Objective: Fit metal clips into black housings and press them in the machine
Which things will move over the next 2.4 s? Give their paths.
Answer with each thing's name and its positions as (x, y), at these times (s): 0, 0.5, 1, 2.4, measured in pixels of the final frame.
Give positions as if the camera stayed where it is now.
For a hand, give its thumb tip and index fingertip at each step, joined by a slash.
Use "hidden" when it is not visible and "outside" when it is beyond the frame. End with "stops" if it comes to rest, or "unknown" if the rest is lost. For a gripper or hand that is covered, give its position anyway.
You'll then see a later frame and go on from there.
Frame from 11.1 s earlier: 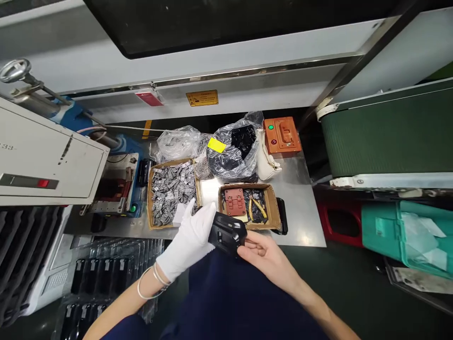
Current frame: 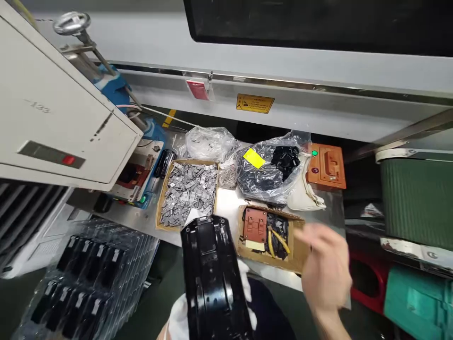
black plastic housing: (214, 281) (191, 256) (175, 238) (212, 259)
silver metal clip: hidden hidden (208, 197) (228, 290)
right hand: (311, 240)/(286, 231) (195, 198)/(198, 196) (204, 197)/(206, 197) (234, 300)/(228, 291)

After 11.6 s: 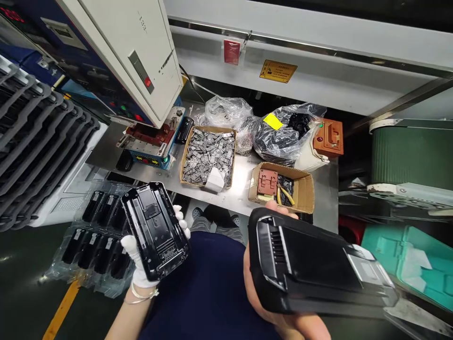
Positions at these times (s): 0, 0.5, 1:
left hand: (128, 240)/(171, 207) (125, 250)/(170, 209) (130, 252)/(171, 208)

